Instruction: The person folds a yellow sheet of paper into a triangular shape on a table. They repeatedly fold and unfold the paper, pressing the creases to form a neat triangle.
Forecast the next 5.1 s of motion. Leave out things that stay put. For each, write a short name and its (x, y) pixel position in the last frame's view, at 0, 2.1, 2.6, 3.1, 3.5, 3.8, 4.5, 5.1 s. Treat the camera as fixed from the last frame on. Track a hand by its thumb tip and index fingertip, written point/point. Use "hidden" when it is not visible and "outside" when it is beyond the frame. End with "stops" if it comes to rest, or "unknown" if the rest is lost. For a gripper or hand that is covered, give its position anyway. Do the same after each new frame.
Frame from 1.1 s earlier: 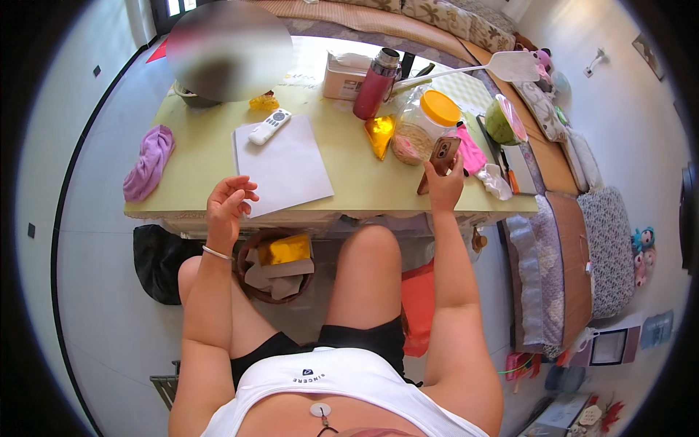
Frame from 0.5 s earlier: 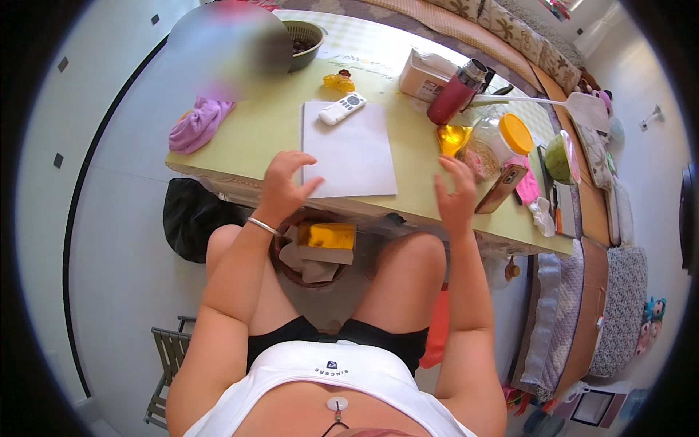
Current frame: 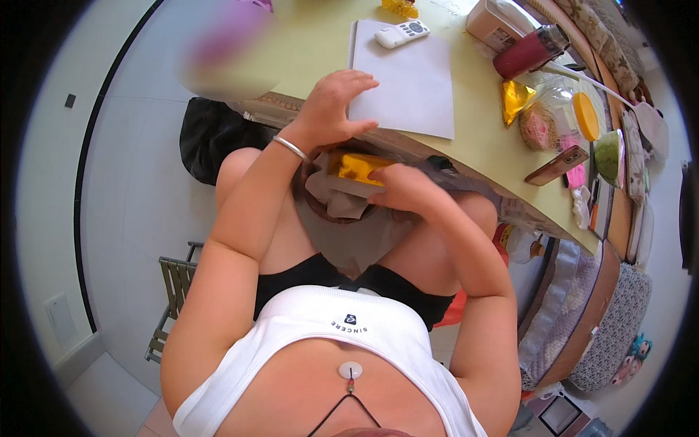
gold foil paper sheet: (358, 172) (398, 85) (402, 81) (398, 82) (403, 83) (404, 88) (399, 111) (396, 111)
left hand: (370, 118)/(377, 84) (368, 86)/(371, 67) (386, 111)/(394, 91) (376, 82)/(377, 67) (401, 109)/(402, 97) (399, 110)/(397, 98) (382, 111)/(392, 95) (371, 113)/(372, 100)
right hand: (371, 198)/(378, 184) (416, 112)/(422, 94) (422, 112)/(425, 103) (418, 116)/(424, 109) (419, 115)/(424, 104) (433, 111)/(432, 99) (431, 95)/(439, 76) (434, 102)/(444, 95)

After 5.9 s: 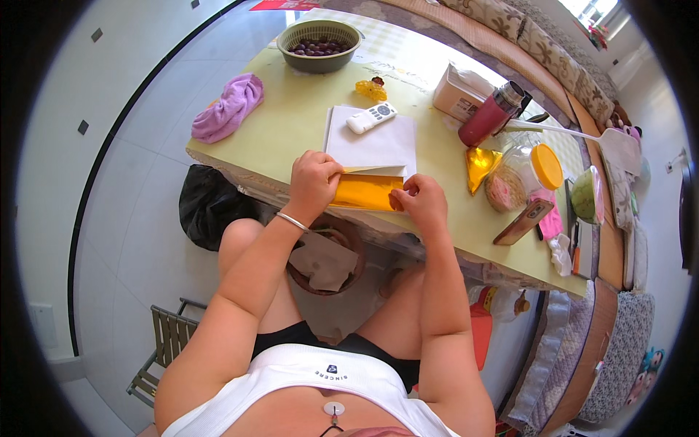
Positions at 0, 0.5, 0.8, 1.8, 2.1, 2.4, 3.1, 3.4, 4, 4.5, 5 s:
gold foil paper sheet: (367, 189) (366, 185) (363, 200) (389, 195) (387, 188) (387, 185) (377, 207) (375, 206) (380, 198) (376, 186) (374, 185)
left hand: (339, 172)/(340, 171) (333, 169)/(339, 158) (337, 173)/(338, 162) (362, 229)/(358, 192) (358, 221)/(359, 194) (359, 215)/(353, 188) (346, 201)/(347, 187) (344, 195)/(346, 186) (354, 183)/(355, 178) (343, 163)/(346, 158) (341, 161)/(342, 154)
right hand: (397, 193)/(407, 192) (404, 193)/(410, 189) (406, 193)/(411, 189) (423, 175)/(427, 176) (422, 171)/(426, 172) (429, 173)/(433, 174) (409, 193)/(407, 182) (407, 195)/(405, 190) (415, 197)/(411, 192) (415, 207)/(409, 201) (419, 215)/(415, 207)

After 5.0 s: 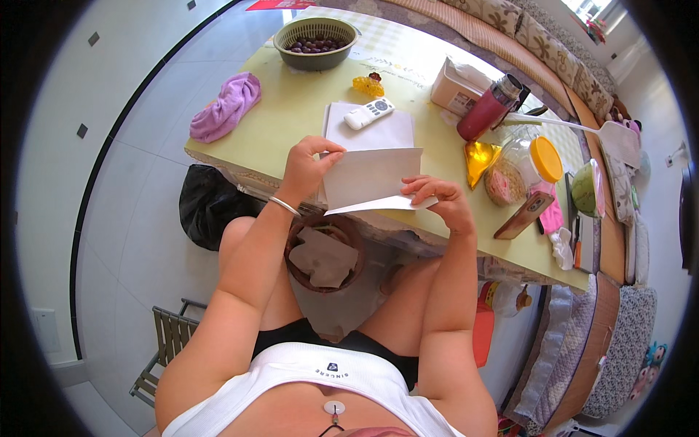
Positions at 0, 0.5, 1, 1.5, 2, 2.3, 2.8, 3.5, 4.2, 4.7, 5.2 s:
gold foil paper sheet: (372, 180) (377, 193) (374, 196) (371, 190) (375, 192) (377, 191) (377, 190) (356, 162) (367, 162) stops
left hand: (338, 157)/(340, 150) (347, 187)/(351, 185) (345, 188)/(347, 186) (339, 189)/(339, 170) (371, 228)/(367, 195) (370, 228)/(371, 193) (356, 210)/(371, 192) (361, 218)/(357, 170) (349, 196)/(337, 155) (361, 195)/(362, 184) (370, 193)/(367, 188)
right hand: (418, 210)/(413, 202) (410, 195)/(409, 188) (402, 203)/(399, 199) (397, 191)/(401, 187) (400, 184)/(410, 185) (406, 185)/(416, 186) (417, 179)/(425, 169) (354, 206)/(367, 164) (379, 212)/(386, 177) (389, 213)/(392, 188) (394, 198)/(396, 186)

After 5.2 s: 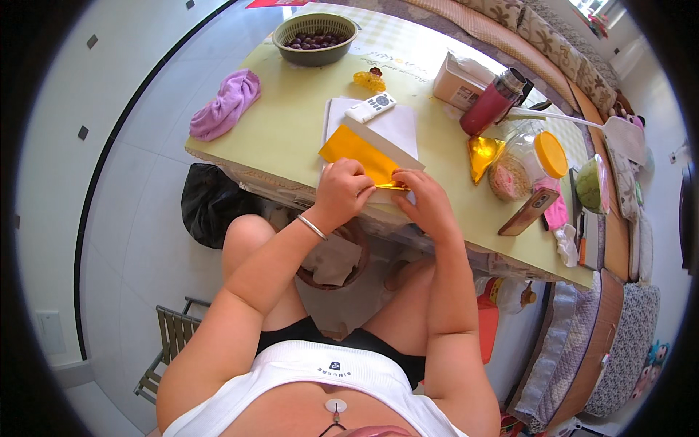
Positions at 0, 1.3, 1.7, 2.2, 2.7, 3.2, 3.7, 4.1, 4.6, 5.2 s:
gold foil paper sheet: (370, 155) (369, 154) (369, 157) (366, 173) (365, 173) (365, 172) (361, 172) (360, 173) (361, 173) (370, 178)
left hand: (372, 189)/(369, 185) (372, 178)/(363, 182) (335, 172)/(343, 163) (327, 191)/(336, 185) (347, 176)/(350, 169) (340, 169)/(342, 147) (342, 170)/(342, 146) (339, 196)/(349, 178) (337, 204)/(348, 176) (356, 183)/(357, 169)
right hand: (396, 194)/(398, 182) (365, 213)/(380, 170) (365, 222)/(364, 177) (382, 204)/(377, 190) (362, 186)/(373, 185) (366, 186)/(375, 188) (364, 187)/(365, 167) (363, 188)/(364, 167) (363, 189)/(364, 166) (394, 173)/(392, 163)

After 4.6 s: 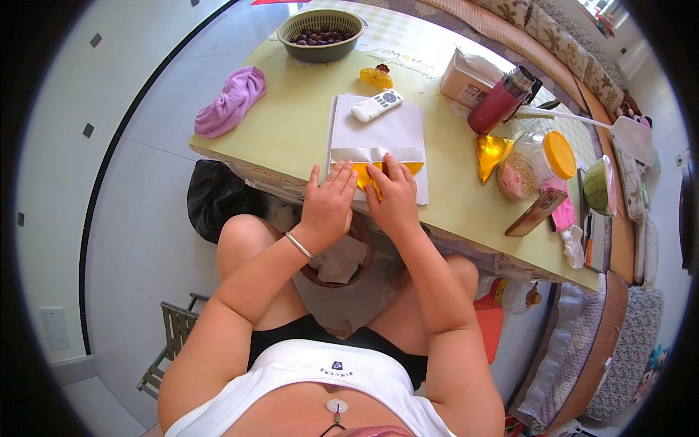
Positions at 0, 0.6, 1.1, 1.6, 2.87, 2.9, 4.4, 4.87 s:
gold foil paper sheet: (367, 172) (377, 177) (386, 177) (385, 178) (383, 178) (382, 178) (376, 183) (377, 183)
left hand: (343, 202)/(354, 174) (363, 181)/(364, 167) (364, 173)/(364, 167) (373, 180)/(390, 167) (368, 174)/(376, 154) (366, 174)/(374, 152) (357, 207)/(361, 177) (370, 215)/(363, 177)
right hand: (369, 187)/(370, 164) (401, 171)/(399, 161) (417, 167)/(418, 159) (399, 174)/(402, 152) (399, 186)/(403, 169) (399, 184)/(402, 170) (405, 184)/(401, 163) (392, 191)/(401, 162)

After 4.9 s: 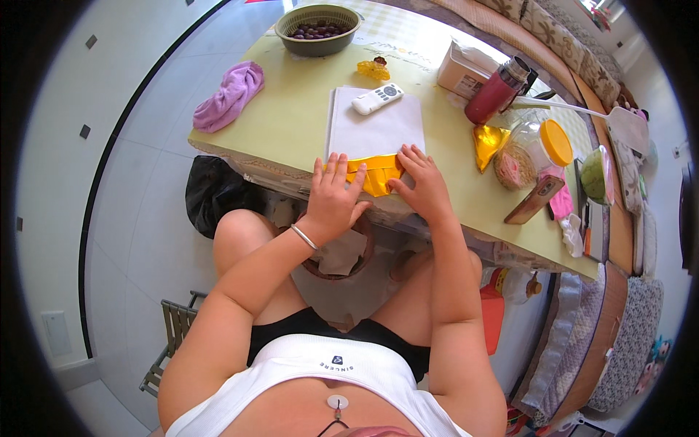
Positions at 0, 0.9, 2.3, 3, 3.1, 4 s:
gold foil paper sheet: (377, 174) (378, 166) (376, 136) (372, 133) (371, 133) (369, 143)
left hand: (370, 205)/(363, 168) (366, 180)/(363, 156) (331, 148)/(325, 134) (326, 143)/(323, 139) stops
right hand: (391, 181)/(400, 153) (386, 181)/(400, 151) (417, 151)/(423, 147) (415, 149)/(419, 143) (414, 149)/(416, 143) (410, 155)/(407, 153)

